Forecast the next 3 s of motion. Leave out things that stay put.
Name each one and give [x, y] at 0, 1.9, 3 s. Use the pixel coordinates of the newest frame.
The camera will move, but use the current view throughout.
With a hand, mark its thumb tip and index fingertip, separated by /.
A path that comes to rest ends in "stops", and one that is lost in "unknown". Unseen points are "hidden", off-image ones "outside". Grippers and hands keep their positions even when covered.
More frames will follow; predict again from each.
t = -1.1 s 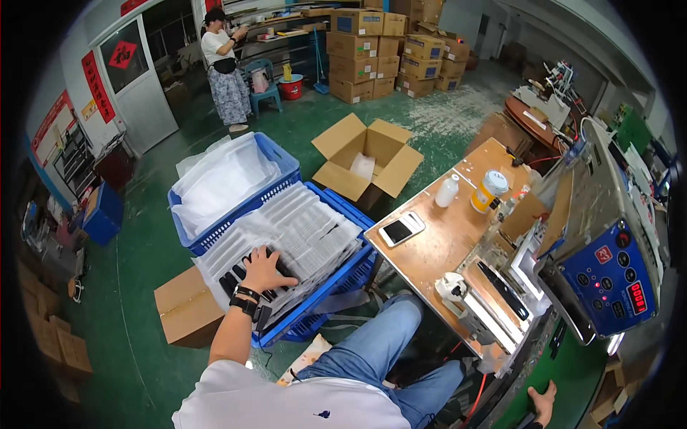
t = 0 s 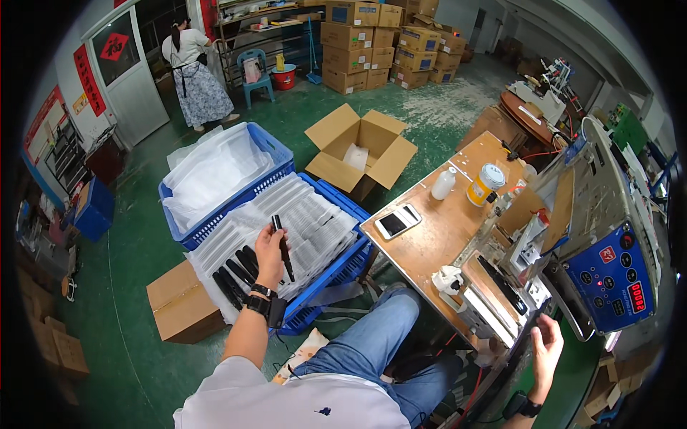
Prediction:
black tapered plastic handle: [501, 284] [536, 401] hidden
black tapered plastic handle: [282, 247] [523, 284] [523, 284]
black tapered plastic handle: [252, 260] hidden [264, 227]
left hand: [282, 231]/[275, 220] [282, 269]/[268, 232] [252, 217]/[252, 206]
right hand: [535, 330]/[542, 318] [529, 416]/[528, 422] [542, 342]/[548, 331]

